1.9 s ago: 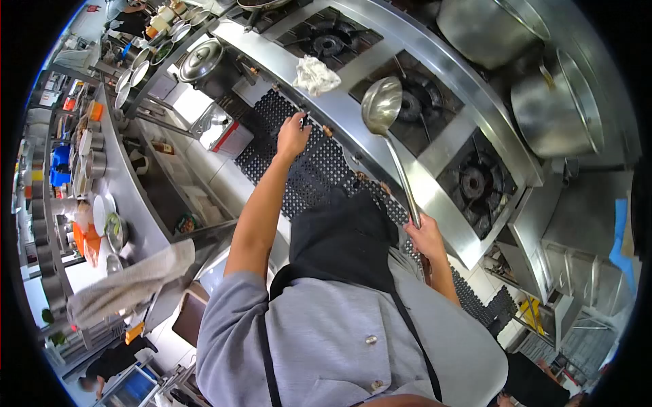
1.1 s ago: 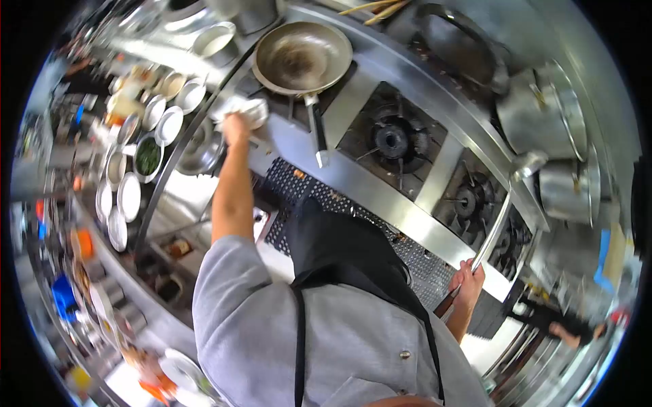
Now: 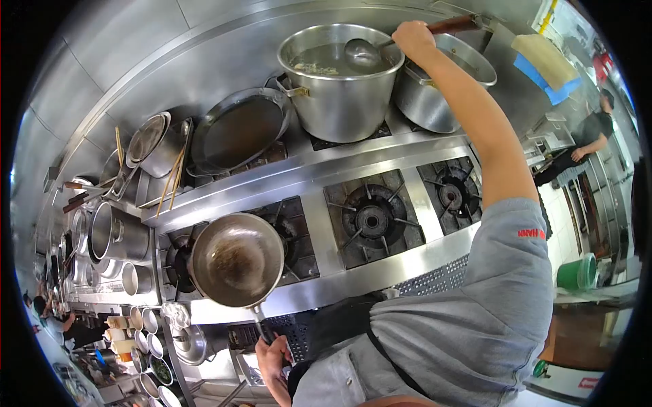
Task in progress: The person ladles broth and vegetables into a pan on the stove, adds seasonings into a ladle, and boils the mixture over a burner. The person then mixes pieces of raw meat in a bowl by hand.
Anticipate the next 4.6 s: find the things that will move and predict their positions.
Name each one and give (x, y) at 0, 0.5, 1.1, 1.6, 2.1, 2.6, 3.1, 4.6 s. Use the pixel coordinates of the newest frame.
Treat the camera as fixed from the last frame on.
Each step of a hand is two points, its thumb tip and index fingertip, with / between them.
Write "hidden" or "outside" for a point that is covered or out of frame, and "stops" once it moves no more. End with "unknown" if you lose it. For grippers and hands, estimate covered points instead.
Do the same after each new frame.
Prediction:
long steel ladle with wooden handle: (405, 37) (425, 40) (451, 110) (462, 71) (405, 43) (438, 38) (457, 121) (446, 37)
frying pan with black handle: (237, 261) (328, 187) (363, 172) (355, 168) (357, 168) (358, 163) (365, 164) (357, 164)
left hand: (281, 337)/(277, 341) (334, 286)/(326, 286) (352, 272)/(343, 271) (343, 273)/(336, 269) (350, 269)/(342, 269) (353, 258)/(345, 259) stops
right hand: (406, 41)/(406, 39) (442, 42)/(442, 43) (491, 114)/(477, 107) (510, 88)/(485, 65) (401, 44)/(402, 41) (462, 44)/(467, 48) (497, 124)/(487, 112) (473, 40)/(470, 37)

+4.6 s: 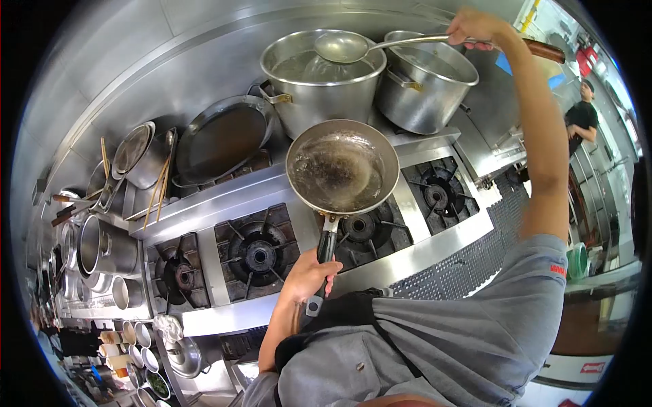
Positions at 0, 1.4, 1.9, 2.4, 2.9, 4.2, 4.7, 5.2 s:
long steel ladle with wooden handle: (428, 40) (452, 63) (396, 55) (462, 45) (425, 212) (397, 231) (403, 286) (420, 273)
frying pan with black handle: (341, 169) (360, 216) stops
left hand: (342, 266)/(333, 267) (350, 292)/(346, 292) (286, 340)/(292, 341) (309, 344)/(311, 349) (330, 305)/(342, 302) outside unknown
right hand: (455, 42)/(452, 39) (473, 75)/(472, 66) (404, 51)/(404, 48) (476, 47)/(484, 49) (457, 213)/(453, 201) (395, 253)/(398, 250) (388, 287)/(405, 288) (412, 278)/(418, 275)

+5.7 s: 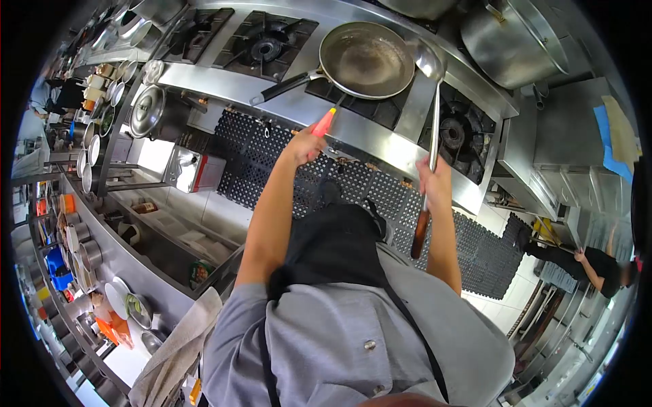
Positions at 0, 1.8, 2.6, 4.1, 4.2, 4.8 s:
long steel ladle with wooden handle: (435, 137) (229, 81) (403, 127) (168, 110) (148, 127) (116, 162)
red stove lighter: (323, 124) (118, 405) hidden hidden hidden hidden
steel mixing bowl: (139, 309) (139, 309) (174, 140) (145, 323) (146, 343) (154, 342)
green vegetables and pale food pieces: (135, 307) (135, 307) (176, 134) (239, 100) (239, 100) hidden
left hand: (325, 146)/(328, 129) (130, 376)/(134, 379) (172, 166)/(174, 163) (145, 320)/(147, 320) (140, 334)/(143, 333) (118, 171)/(115, 178)
right hand: (419, 162)/(423, 164) (221, 78)/(227, 85) (391, 138)/(392, 137) (190, 124)/(189, 121) (161, 135)/(163, 132) (109, 119)/(112, 121)

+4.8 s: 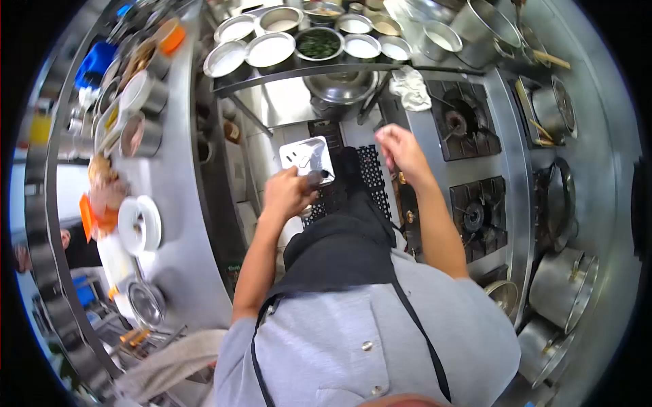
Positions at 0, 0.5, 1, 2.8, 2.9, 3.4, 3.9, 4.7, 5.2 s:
long steel ladle with wooden handle: (321, 175) (292, 79) (350, 46) (341, 26) (341, 26) (343, 26) (343, 25) (340, 21) (340, 19)
small metal spoon: hidden (405, 51) (405, 48) (392, 25) (392, 24) (393, 27) (401, 24) (390, 25) (402, 12)
left hand: (313, 192)/(299, 189) (271, 82)/(261, 84) (309, 27)/(307, 37) (307, 13)/(305, 21) (307, 14)/(306, 22) (309, 13)/(308, 22) stops
right hand: (380, 134)/(379, 141) (417, 47)/(414, 49) (425, 48)/(419, 49) (397, 26)/(395, 25) (398, 25)/(396, 25) (404, 27)/(400, 28) (423, 28)/(417, 29) (403, 25)/(399, 28) (424, 13)/(418, 15)

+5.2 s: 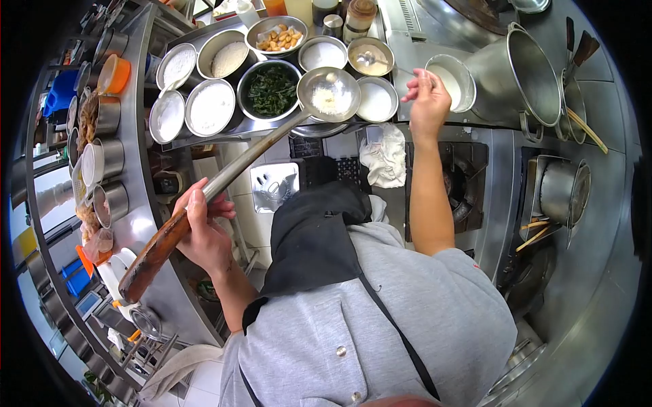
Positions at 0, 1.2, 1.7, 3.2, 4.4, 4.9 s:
long steel ladle with wooden handle: (242, 163) (227, 206) (224, 192) (186, 194) (348, 298) (390, 390)
small metal spoon: (385, 64) (345, 91) (356, 98) (356, 98) hidden hidden
left hand: (191, 195)/(199, 182) (179, 255)/(182, 239) (159, 260)/(168, 241) (148, 212)/(160, 204) (310, 310)/(320, 290) (276, 271)/(281, 256)
right hand: (423, 73)/(412, 72) (383, 83)/(374, 86) (377, 22)/(386, 15) (328, 52)/(312, 52) (342, 302)/(334, 282) (391, 387)/(391, 385)

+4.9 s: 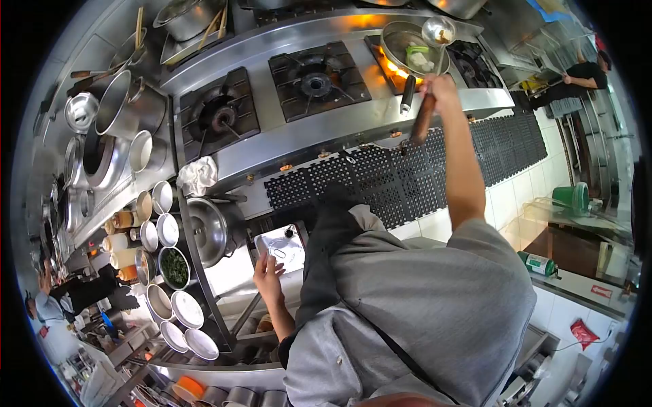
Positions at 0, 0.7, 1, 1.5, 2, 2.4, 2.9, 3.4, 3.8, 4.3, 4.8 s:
long steel ladle with wooden handle: (435, 76) (444, 64) (454, 67) (449, 66) (471, 67) (459, 71) (464, 83) (434, 88) (440, 87) (446, 83) (348, 83)
left hand: (271, 257)/(267, 252) (300, 222)/(304, 222) (320, 204)/(323, 206) (328, 202)/(330, 204) (341, 254)/(344, 258) (341, 245)/(344, 251) (335, 260)/(337, 266) (295, 247)/(298, 249) (293, 252)/(297, 256) (290, 246)/(294, 248) (291, 261)/(296, 264)
right hand: (429, 78)/(425, 78) (449, 68)/(443, 68) (454, 73)/(453, 77) (456, 71)/(450, 71) (471, 79)/(466, 74) (461, 85)/(460, 74) (464, 100)/(463, 92) (436, 95)/(433, 95) (439, 95)/(434, 93) (446, 96)/(448, 86) (346, 94)/(352, 99)

